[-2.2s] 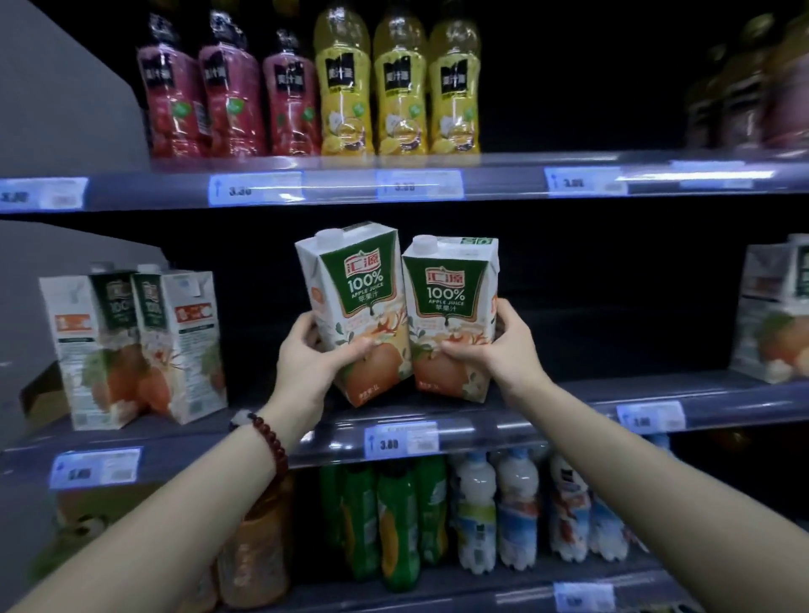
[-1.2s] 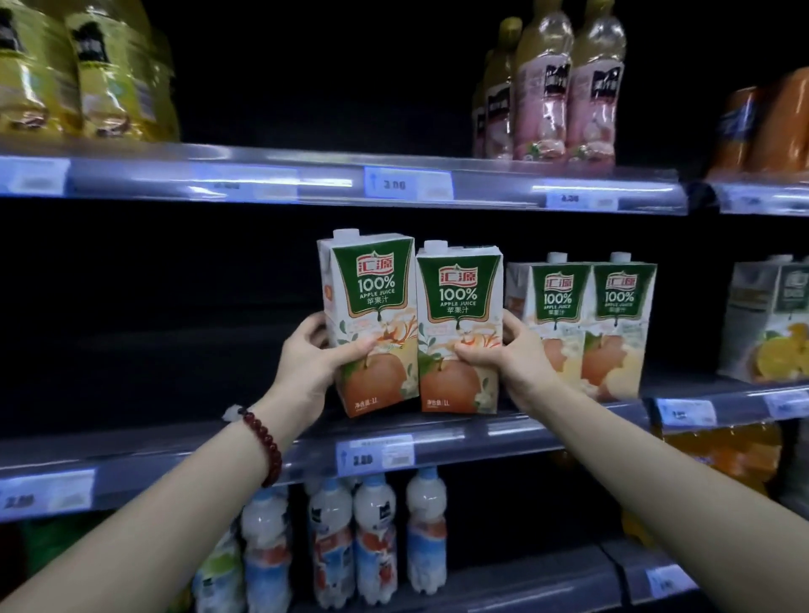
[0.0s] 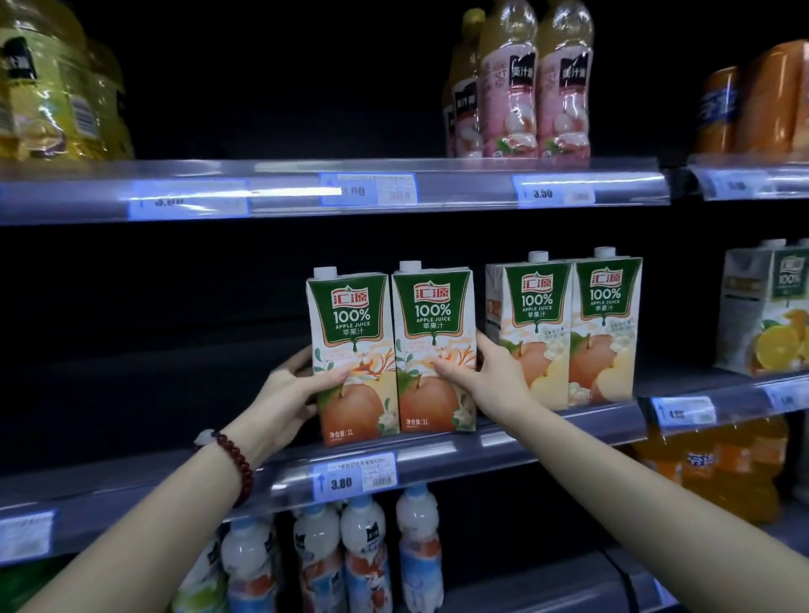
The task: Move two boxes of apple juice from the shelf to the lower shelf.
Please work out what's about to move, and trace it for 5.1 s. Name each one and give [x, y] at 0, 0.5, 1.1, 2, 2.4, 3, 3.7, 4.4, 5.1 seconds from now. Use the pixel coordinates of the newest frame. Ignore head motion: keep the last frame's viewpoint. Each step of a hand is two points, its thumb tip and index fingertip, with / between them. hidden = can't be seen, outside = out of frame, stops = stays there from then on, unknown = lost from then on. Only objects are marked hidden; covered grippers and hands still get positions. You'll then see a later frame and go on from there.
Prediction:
apple juice carton with splash design: [353, 358] [363, 357] [368, 353] stops
apple juice carton with sliced apple design: outside outside outside outside outside outside outside outside [108, 377]
apple juice carton with pale green label: outside outside outside outside outside outside outside [7, 389] [216, 368]
left hand: [348, 374]/[335, 346] [361, 372]/[345, 349] [319, 398]/[312, 386] outside outside outside outside outside [109, 401]/[107, 359]
right hand: [428, 359]/[448, 334] [452, 368]/[465, 350] [377, 394]/[401, 382] [17, 469]/[45, 465] outside outside outside outside/[79, 358] [220, 390]/[264, 344]

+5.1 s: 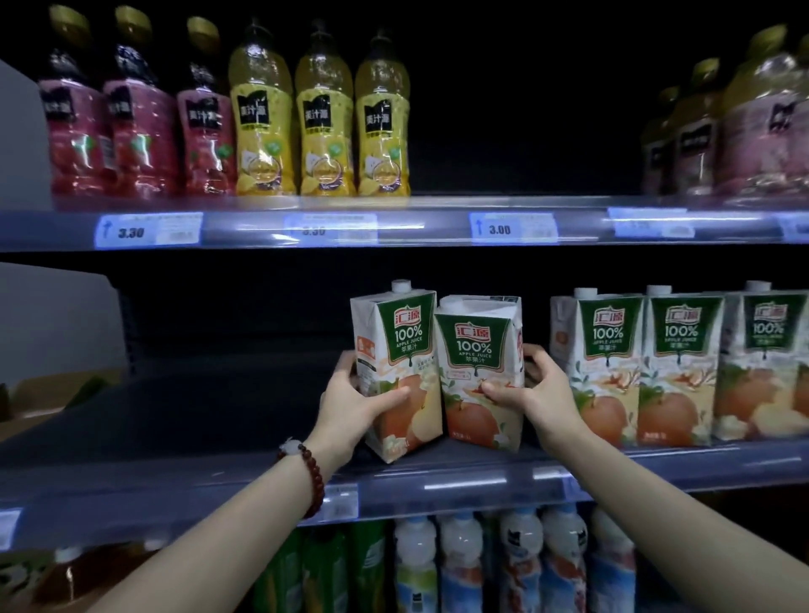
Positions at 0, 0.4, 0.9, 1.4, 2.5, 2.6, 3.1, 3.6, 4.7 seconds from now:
apple juice carton with sliced apple design: [398, 373] [419, 379] [422, 378] [437, 379] [475, 383] [475, 383] [475, 383] [482, 379] [470, 378]
apple juice carton with pale green label: [480, 372] [498, 375] [502, 376] [517, 377] stops
left hand: [411, 393]/[378, 357] [425, 400]/[401, 364] [428, 400]/[402, 361] [435, 398]/[409, 352] [511, 445]/[502, 427] [540, 452]/[533, 440] [469, 387]/[419, 367] [503, 388]/[457, 365] [488, 405]/[448, 387]
right hand: [479, 391]/[502, 353] [499, 392]/[516, 351] [514, 378]/[515, 362] [529, 377]/[530, 374] [579, 440]/[586, 442] [574, 439]/[576, 438] [594, 397]/[595, 373] [618, 404]/[624, 365] [780, 424]/[796, 399]

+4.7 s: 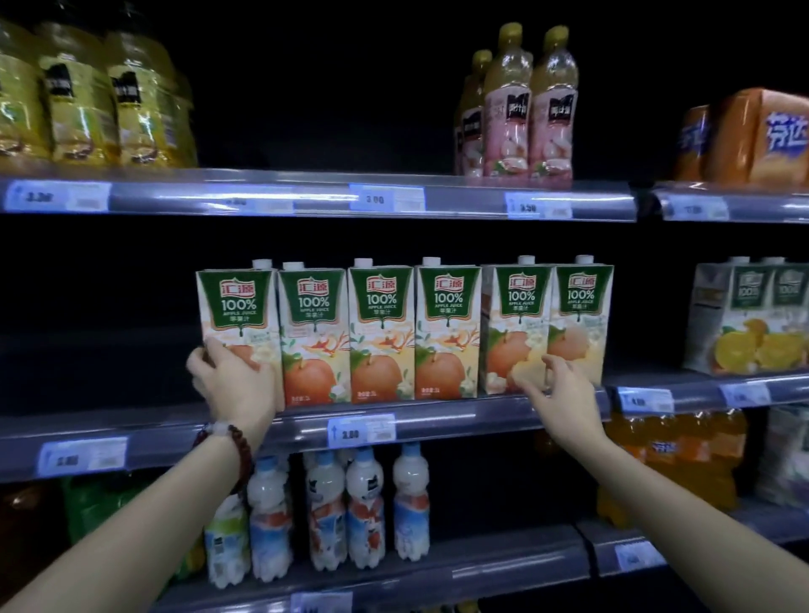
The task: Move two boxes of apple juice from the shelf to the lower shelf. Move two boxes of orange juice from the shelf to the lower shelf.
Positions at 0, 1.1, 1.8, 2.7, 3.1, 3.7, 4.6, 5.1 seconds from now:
apple juice carton with sliced apple design: [240, 336] [240, 336] [240, 336] [245, 340] [253, 339] [274, 339] hidden hidden
left hand: [257, 363]/[221, 348] [378, 365]/[355, 335] [379, 356]/[354, 340] [261, 372]/[219, 349] [262, 381]/[226, 360] [423, 365]/[413, 354] [704, 366]/[692, 355] [757, 356]/[744, 350]
right hand: [517, 377]/[543, 357] [475, 361]/[476, 359] [483, 371]/[492, 356] [316, 388]/[334, 385] [332, 378]/[346, 384] [492, 371]/[499, 361] [742, 375]/[742, 366] outside

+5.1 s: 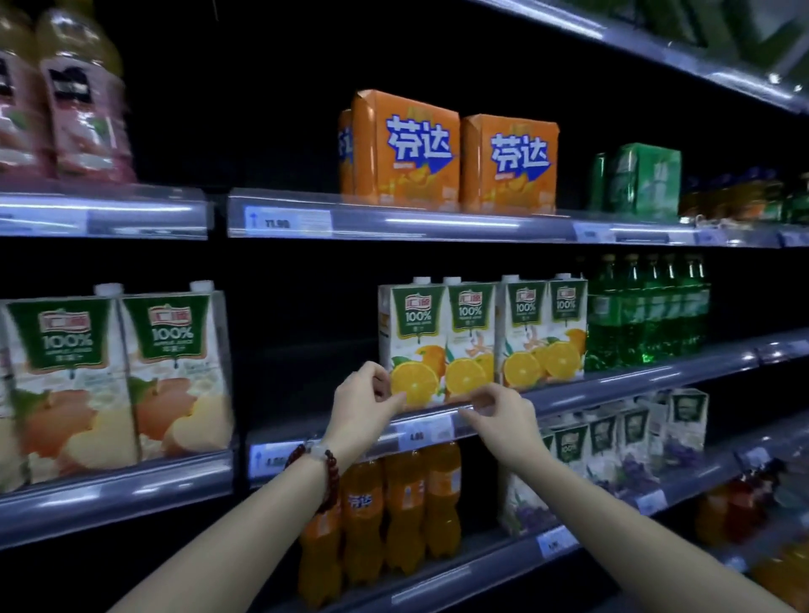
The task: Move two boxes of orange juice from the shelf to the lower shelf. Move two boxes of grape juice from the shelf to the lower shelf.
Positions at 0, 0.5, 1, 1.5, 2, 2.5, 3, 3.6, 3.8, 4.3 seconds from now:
left hand: [403, 392]/[390, 386] [406, 367]/[379, 355] [392, 359]/[375, 354] [398, 359]/[386, 353] [401, 354]/[386, 350] [403, 355]/[391, 353] [434, 370]/[416, 351] [569, 411]/[564, 413] [587, 425]/[583, 427] [613, 444]/[612, 448]
right hand: [459, 405]/[469, 396] [485, 383]/[493, 362] [472, 369]/[478, 360] [481, 367]/[485, 364] [514, 365]/[534, 339] [500, 374]/[548, 338] [528, 375]/[546, 351] [596, 416]/[590, 402] [610, 427]/[605, 417] [654, 447]/[650, 442]

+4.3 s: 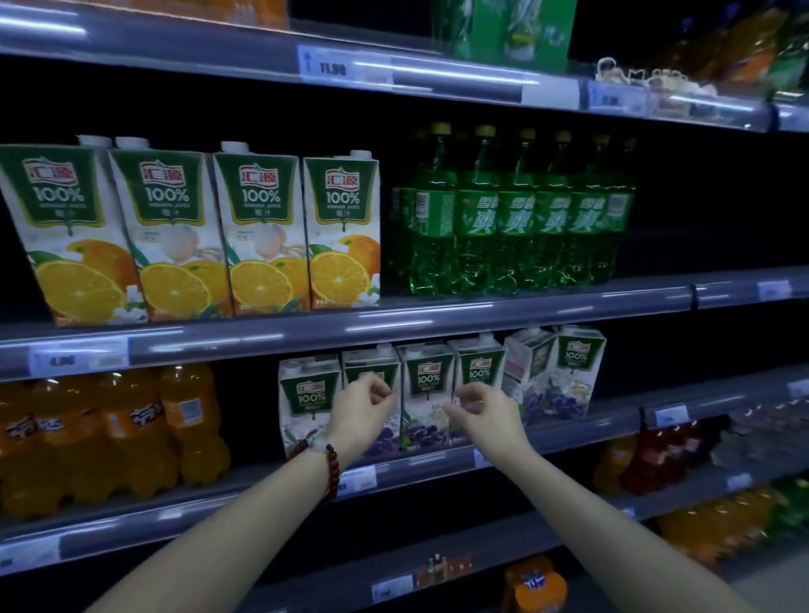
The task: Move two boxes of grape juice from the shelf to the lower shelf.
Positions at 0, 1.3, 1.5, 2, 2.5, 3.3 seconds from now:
grape juice carton: [528, 377] [528, 375] [523, 377] [514, 380] stops
grape juice carton with splash design: [573, 374] [571, 370] [561, 372] [556, 373] [558, 378] [552, 377]
left hand: [393, 390]/[390, 395] [540, 400]/[521, 404] [532, 398]/[507, 396] [514, 398]/[494, 391] [513, 403]/[499, 400] [508, 401]/[508, 413]
right hand: [444, 400]/[456, 392] [589, 404]/[590, 397] [583, 400]/[588, 391] [576, 387]/[571, 378] [580, 390]/[572, 383] [569, 392]/[563, 386]

